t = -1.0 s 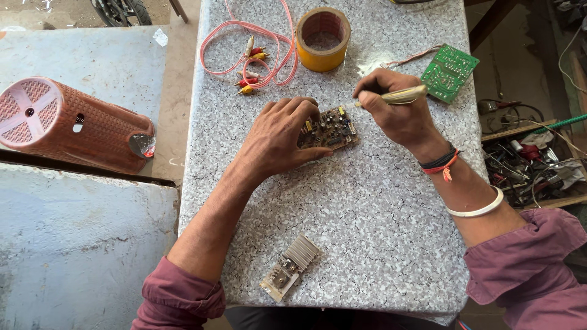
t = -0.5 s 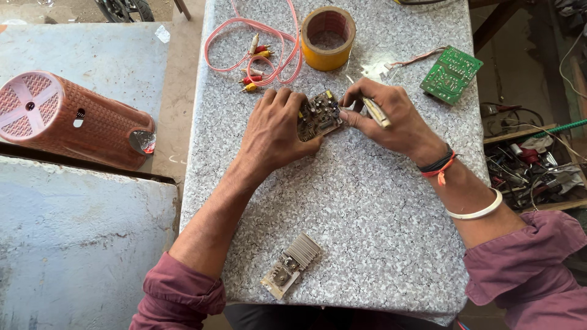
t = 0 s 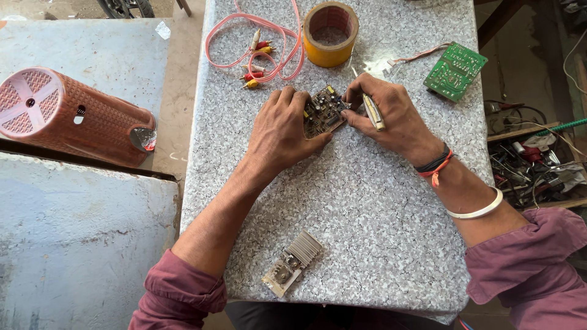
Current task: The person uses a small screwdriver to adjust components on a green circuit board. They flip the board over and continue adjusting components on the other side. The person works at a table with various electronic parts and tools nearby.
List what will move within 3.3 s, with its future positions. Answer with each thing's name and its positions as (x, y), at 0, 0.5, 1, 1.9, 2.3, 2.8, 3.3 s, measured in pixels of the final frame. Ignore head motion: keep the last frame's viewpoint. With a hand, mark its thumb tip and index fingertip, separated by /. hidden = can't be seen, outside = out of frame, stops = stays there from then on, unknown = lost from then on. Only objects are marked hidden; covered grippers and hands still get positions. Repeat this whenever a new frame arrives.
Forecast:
small cream-handled screwdriver: (370, 105) (365, 107) (363, 108) (368, 102) (383, 92) (381, 92) (392, 74)
left hand: (327, 141)/(304, 99) (328, 141)/(306, 102) (328, 142)/(305, 99) (328, 142)/(305, 100) (328, 143)/(315, 92) (320, 138)/(316, 69) (329, 152)/(314, 88)
right hand: (343, 113)/(351, 99) (341, 115)/(349, 100) (341, 115)/(349, 99) (339, 117)/(347, 95) (358, 95)/(358, 85) (358, 91)/(355, 87) (373, 68)/(368, 57)

